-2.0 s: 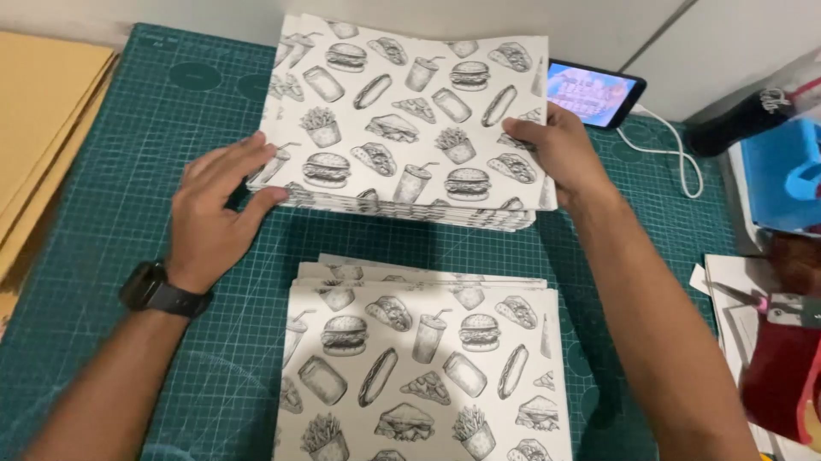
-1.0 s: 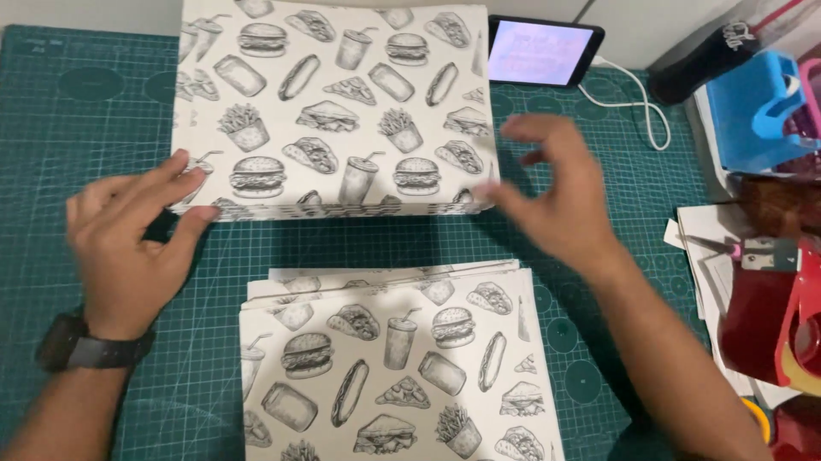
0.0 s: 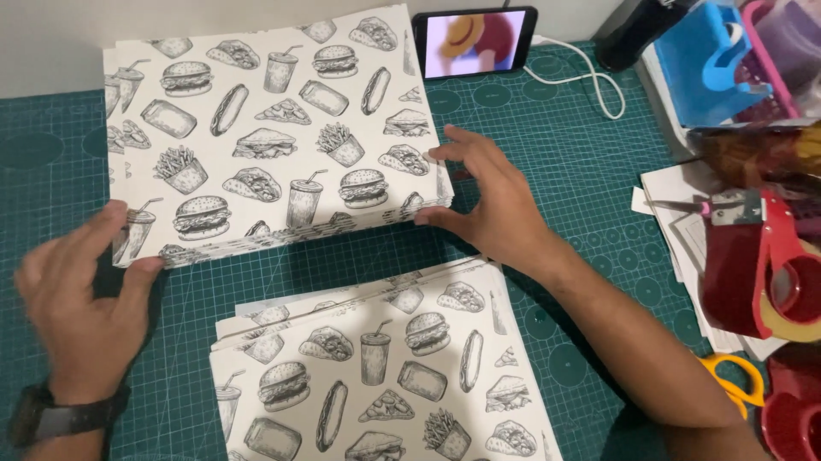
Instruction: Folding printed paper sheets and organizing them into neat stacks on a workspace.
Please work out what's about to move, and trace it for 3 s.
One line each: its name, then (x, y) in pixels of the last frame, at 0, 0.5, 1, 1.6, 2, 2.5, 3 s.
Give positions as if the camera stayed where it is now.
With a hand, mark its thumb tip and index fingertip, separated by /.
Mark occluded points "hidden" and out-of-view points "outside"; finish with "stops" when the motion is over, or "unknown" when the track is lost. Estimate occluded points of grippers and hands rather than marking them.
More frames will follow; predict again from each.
left hand: (161, 257)/(122, 215) (258, 345)/(256, 321) (382, 333)/(362, 282) (255, 413)/(195, 386) (242, 412)/(208, 386) stops
right hand: (422, 219)/(434, 160) (505, 290)/(500, 264) (512, 295)/(513, 266) (500, 313)/(507, 281) (498, 315)/(505, 283) stops

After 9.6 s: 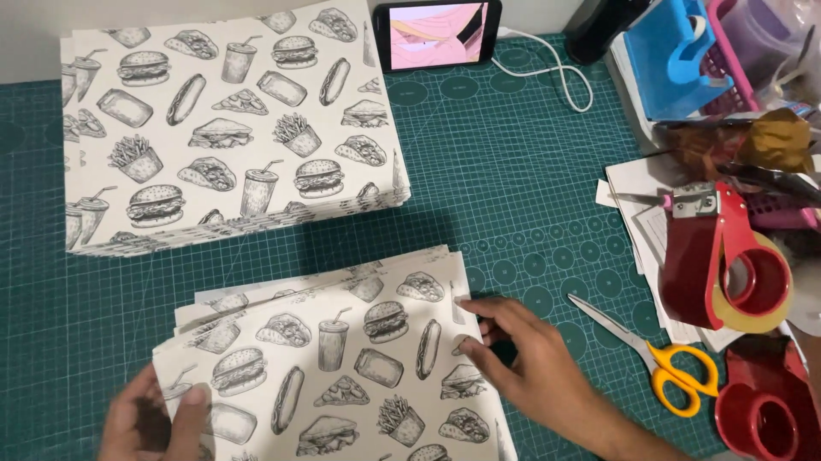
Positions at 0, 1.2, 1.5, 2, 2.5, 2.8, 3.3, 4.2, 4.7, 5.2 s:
bundle of food-print paper sheets: (333, 391) (375, 383) (341, 404) (336, 443) (341, 403) (349, 448) (363, 393) (350, 389) (342, 394) (351, 392)
left hand: (206, 389)/(167, 359) (99, 414)/(137, 410) outside/(115, 453) outside outside outside outside outside unknown
right hand: (465, 351)/(463, 304) (546, 381)/(531, 360) (517, 400)/(525, 362) (514, 389)/(520, 334) (507, 383)/(506, 360) (539, 392)/(554, 374) (547, 370)/(539, 337) (445, 336)/(436, 318) (435, 345)/(435, 339) (445, 333)/(436, 315)

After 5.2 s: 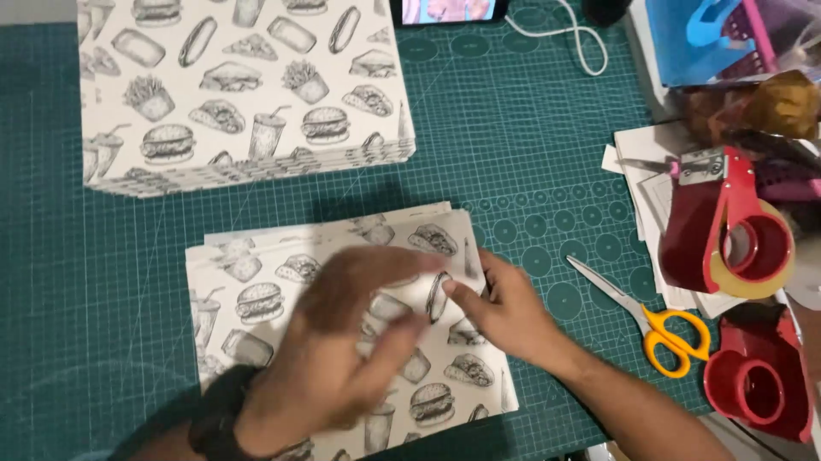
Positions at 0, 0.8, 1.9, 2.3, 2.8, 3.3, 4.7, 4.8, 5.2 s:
bundle of food-print paper sheets: (349, 336) (348, 329) (345, 325) (346, 324) (346, 334) (346, 335) (333, 328) stops
left hand: (418, 327)/(429, 267) (392, 255)/(388, 229) (400, 261)/(389, 224) (400, 261)/(389, 225) (397, 269)/(385, 234) (393, 269)/(384, 236) (404, 256)/(396, 229) (398, 256)/(396, 242) (392, 257)/(391, 259)
right hand: (442, 285)/(434, 269) (443, 298)/(437, 286) (455, 256)/(460, 227) (445, 247)/(454, 212) (442, 255)/(452, 219) (442, 259)/(451, 220) (445, 258)/(455, 224) (455, 260)/(460, 235) (448, 256)/(459, 220)

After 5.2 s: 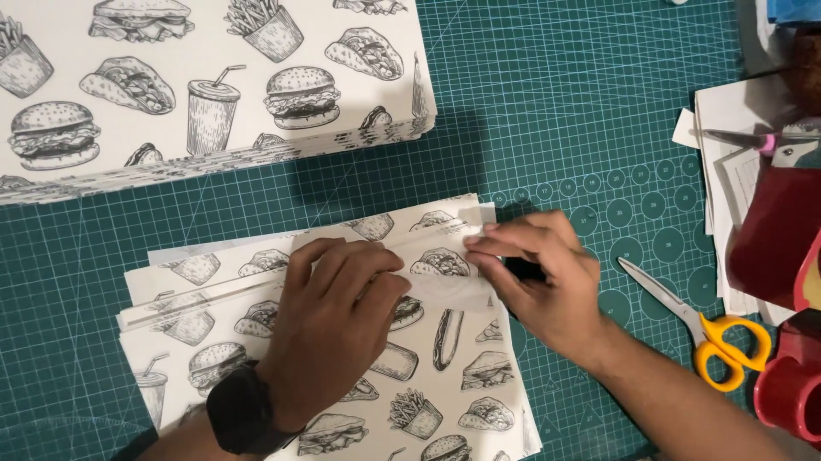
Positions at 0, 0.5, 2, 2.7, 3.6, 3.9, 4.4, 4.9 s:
bundle of food-print paper sheets: (327, 382) (330, 380) (354, 360) (351, 364) (345, 367) (344, 368) (340, 371) (338, 374)
left hand: (401, 280)/(400, 286) (410, 284)/(415, 282) stops
right hand: (470, 266)/(490, 228) (471, 262)/(493, 227) (476, 279)/(501, 267) (485, 269)/(503, 256) (473, 273)/(490, 251) (474, 260)/(489, 230) (472, 259)/(490, 229) (469, 264)/(484, 235)

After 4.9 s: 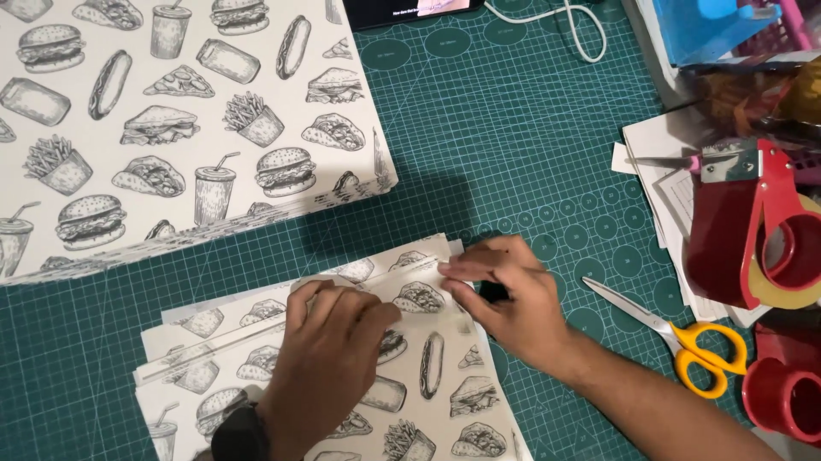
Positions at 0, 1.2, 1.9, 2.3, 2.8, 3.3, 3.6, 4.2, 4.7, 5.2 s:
right hand: (445, 293)/(452, 266) (448, 301)/(459, 275) (458, 296)/(469, 280) (446, 296)/(458, 271) (444, 289)/(457, 266) (445, 294)/(457, 268) (456, 289)/(462, 270) (445, 289)/(458, 265) (445, 290)/(449, 260) (464, 288)/(467, 275)

